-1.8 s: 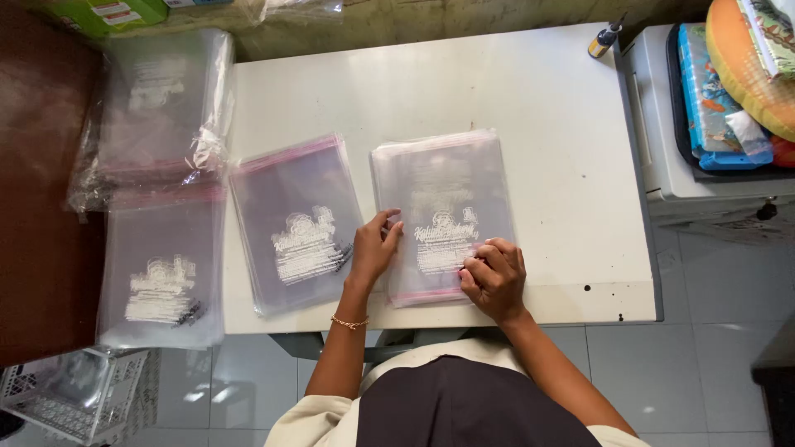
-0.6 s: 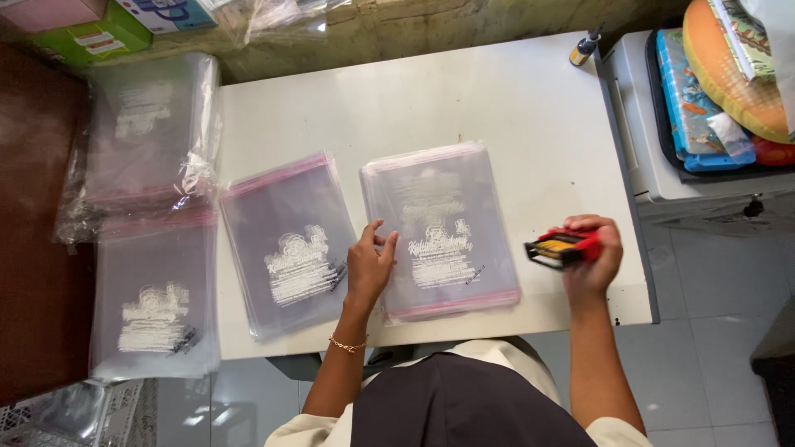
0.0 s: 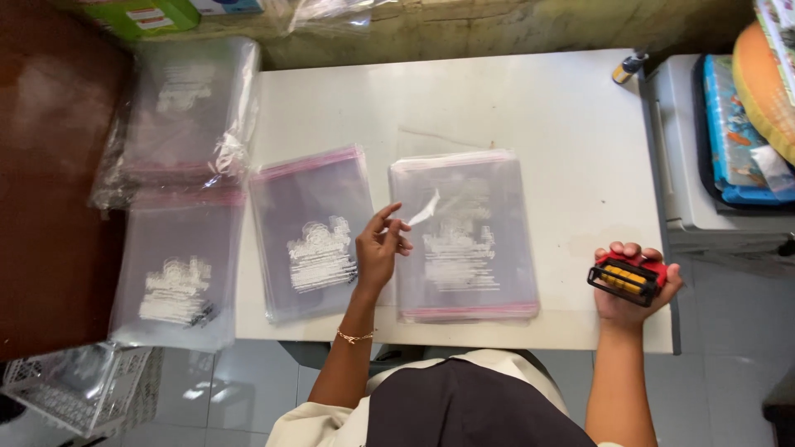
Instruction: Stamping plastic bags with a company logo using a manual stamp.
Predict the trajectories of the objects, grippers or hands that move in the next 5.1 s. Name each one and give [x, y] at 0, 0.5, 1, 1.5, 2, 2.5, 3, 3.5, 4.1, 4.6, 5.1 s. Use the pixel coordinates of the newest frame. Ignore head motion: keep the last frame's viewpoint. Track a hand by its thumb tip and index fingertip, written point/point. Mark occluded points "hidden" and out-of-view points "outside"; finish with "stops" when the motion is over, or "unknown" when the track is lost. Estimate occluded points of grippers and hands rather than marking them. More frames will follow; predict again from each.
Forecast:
red and black self-inking stamp: [627, 277] [626, 279] [629, 273] [623, 260] [637, 257] [595, 271] [500, 279] [489, 282] stops
clear printed plastic bag: [460, 223] [317, 239] [318, 231] stops
left hand: [402, 223]/[399, 203] [264, 249]/[256, 236] [268, 241]/[257, 229] [273, 245]/[254, 230] [346, 209]/[326, 190] [437, 202]/[431, 180] [419, 201]/[387, 164] [411, 201]/[399, 177] stops
right hand: [677, 266]/[647, 257] [672, 269]/[642, 257] [676, 267]/[645, 253] [655, 250]/[653, 239] [685, 251]/[660, 238] [641, 258]/[622, 254] [481, 271]/[489, 266] [469, 286]/[476, 267] [472, 276]/[478, 276] [472, 276]/[478, 276] [475, 274]/[485, 273]

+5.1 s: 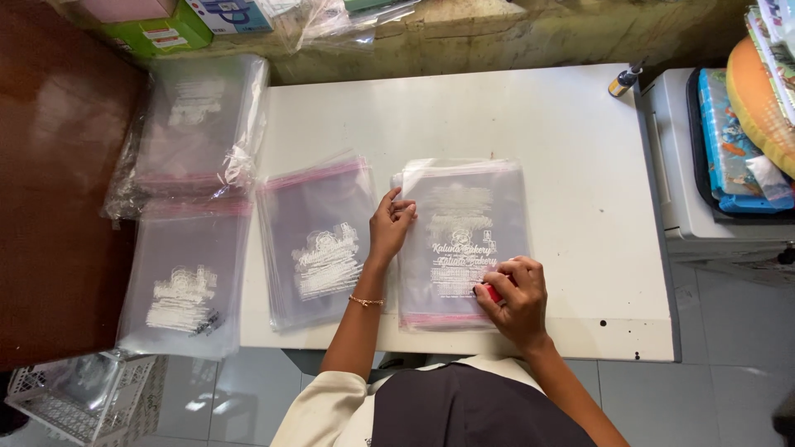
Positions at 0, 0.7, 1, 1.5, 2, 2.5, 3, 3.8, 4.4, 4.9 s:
red and black self-inking stamp: [493, 291] [575, 280] [576, 277] [580, 269] [574, 271] [569, 272] [569, 273] [570, 279] stops
clear printed plastic bag: [463, 241] [462, 234] [389, 215] [326, 240] [321, 237] [321, 234] [321, 240] stops
left hand: [412, 208]/[399, 189] [415, 212]/[415, 199] [337, 214]/[325, 195] [269, 226]/[242, 208] [272, 224]/[249, 206] [254, 234]/[236, 217] [330, 244]/[314, 227] [378, 314]/[387, 271] [383, 308]/[393, 279] [382, 293]/[339, 249]
right hand: [476, 283]/[486, 282] [622, 262]/[592, 267] [619, 261]/[593, 264] [623, 250]/[596, 256] [619, 259]/[589, 258] [618, 265]/[583, 258] [614, 257]/[583, 259] [616, 261]/[588, 264] stops

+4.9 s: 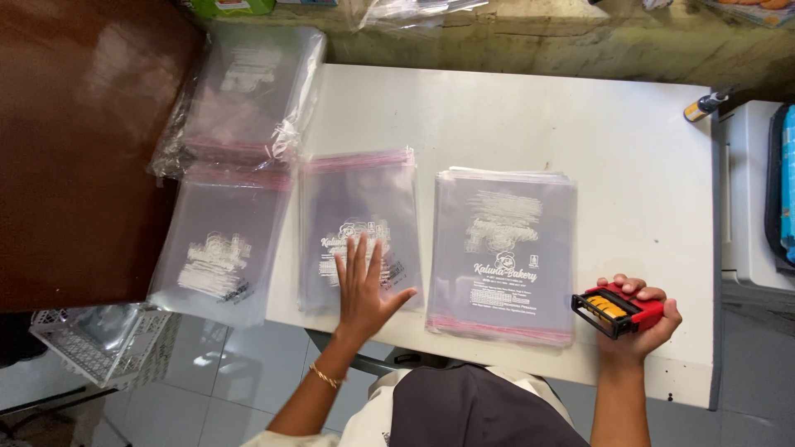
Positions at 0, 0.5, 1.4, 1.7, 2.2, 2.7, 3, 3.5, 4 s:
red and black self-inking stamp: [617, 310] [614, 307] [613, 308] [613, 307] [615, 308] [615, 309] [616, 310] [574, 303] [543, 310]
left hand: [416, 292]/[378, 240] [419, 293]/[389, 257] [411, 297]/[394, 289] [394, 294]/[389, 294] [405, 304]/[399, 293] [444, 310]/[428, 275] [432, 313]/[426, 272] [450, 327]/[437, 285] [456, 271]/[443, 267]
right hand: [672, 299]/[642, 298] [667, 295]/[638, 294] [666, 295]/[635, 289] [666, 293]/[635, 292] [667, 291]/[635, 291] [668, 294]/[638, 294] [668, 295]/[638, 294] [588, 288]/[590, 292] [519, 298]/[531, 295]

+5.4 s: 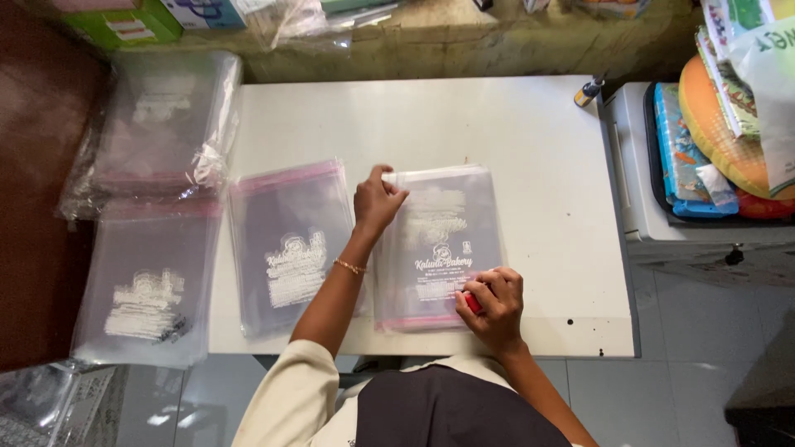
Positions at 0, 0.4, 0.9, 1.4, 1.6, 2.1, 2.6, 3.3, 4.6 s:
red and black self-inking stamp: [475, 299] [471, 302] [468, 301] [466, 302] [465, 302] [465, 304] [538, 293] [564, 285] [541, 297]
clear printed plastic bag: [439, 246] [435, 243] [440, 259] [442, 247] [439, 249] [439, 250] [440, 247] [293, 255] [292, 249]
left hand: [406, 194]/[392, 173] [388, 208]/[386, 207] [403, 245]/[385, 214] [412, 243]/[405, 219] [410, 242]/[403, 218] [414, 245]/[408, 218] [406, 246]/[395, 217] [237, 247]/[211, 224] [286, 261]/[251, 251]
right hand: [456, 290]/[465, 290] [457, 292]/[463, 291] [457, 295]/[462, 289] [458, 297]/[464, 297] [458, 298]/[463, 297] [458, 294]/[464, 295] [556, 268]/[558, 271] [566, 264]/[569, 266] [338, 262]/[364, 227]

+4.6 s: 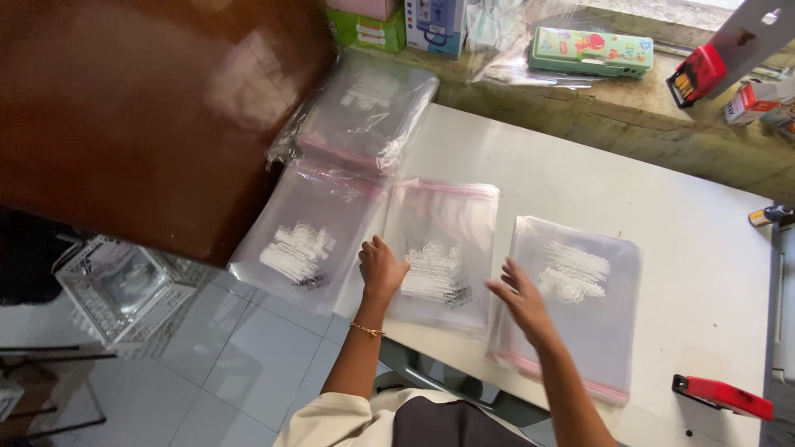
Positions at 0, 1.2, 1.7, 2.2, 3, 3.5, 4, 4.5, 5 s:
stack of stamped clear bags with pink strips: [440, 256] [452, 224] [443, 235] [451, 223] [339, 247] [342, 245] [331, 247] [305, 244] [305, 244]
left hand: [407, 264]/[380, 244] [394, 235]/[380, 219] [384, 243]/[380, 235] [366, 236]/[366, 222] [274, 242]/[281, 224] [284, 245]/[282, 220] [295, 251]/[286, 231] [480, 373]/[490, 335] [499, 380]/[505, 341]
right hand: [484, 283]/[508, 261] [485, 250]/[507, 238] [482, 267]/[483, 260] [460, 266]/[459, 266] [355, 260]/[359, 255] [347, 257]/[362, 236] [451, 257]/[453, 232] [564, 272]/[574, 244] [572, 275]/[576, 254]

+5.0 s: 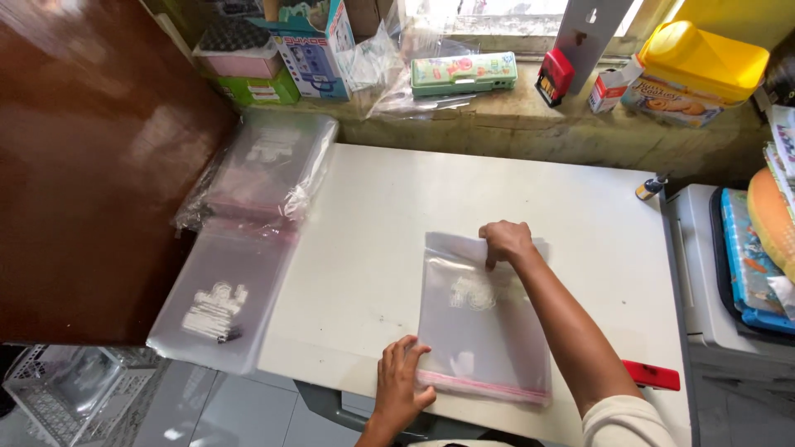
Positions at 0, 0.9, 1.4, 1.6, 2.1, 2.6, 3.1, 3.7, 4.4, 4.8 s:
stack of clear printed bags with pink strips: [484, 318] [446, 253] [453, 297] [447, 290] [458, 247] [443, 237] [443, 264] [457, 306] [467, 305] [467, 305]
left hand: [427, 393]/[428, 352] [392, 309]/[417, 304] [414, 290]/[399, 271] [412, 277]/[403, 261] [390, 247]/[380, 229] [386, 239]/[374, 228] [383, 270]/[384, 255] [414, 324]/[397, 301] [422, 330]/[410, 308] [411, 318]/[409, 317]
right hand: [488, 273]/[489, 251] [490, 280]/[484, 281] [513, 314]/[534, 310] [474, 299]/[501, 294] [478, 261]/[505, 245] [457, 266]/[472, 259] [477, 294]/[481, 300] [498, 351]/[521, 322] [619, 361]/[650, 340] [615, 361]/[649, 349]

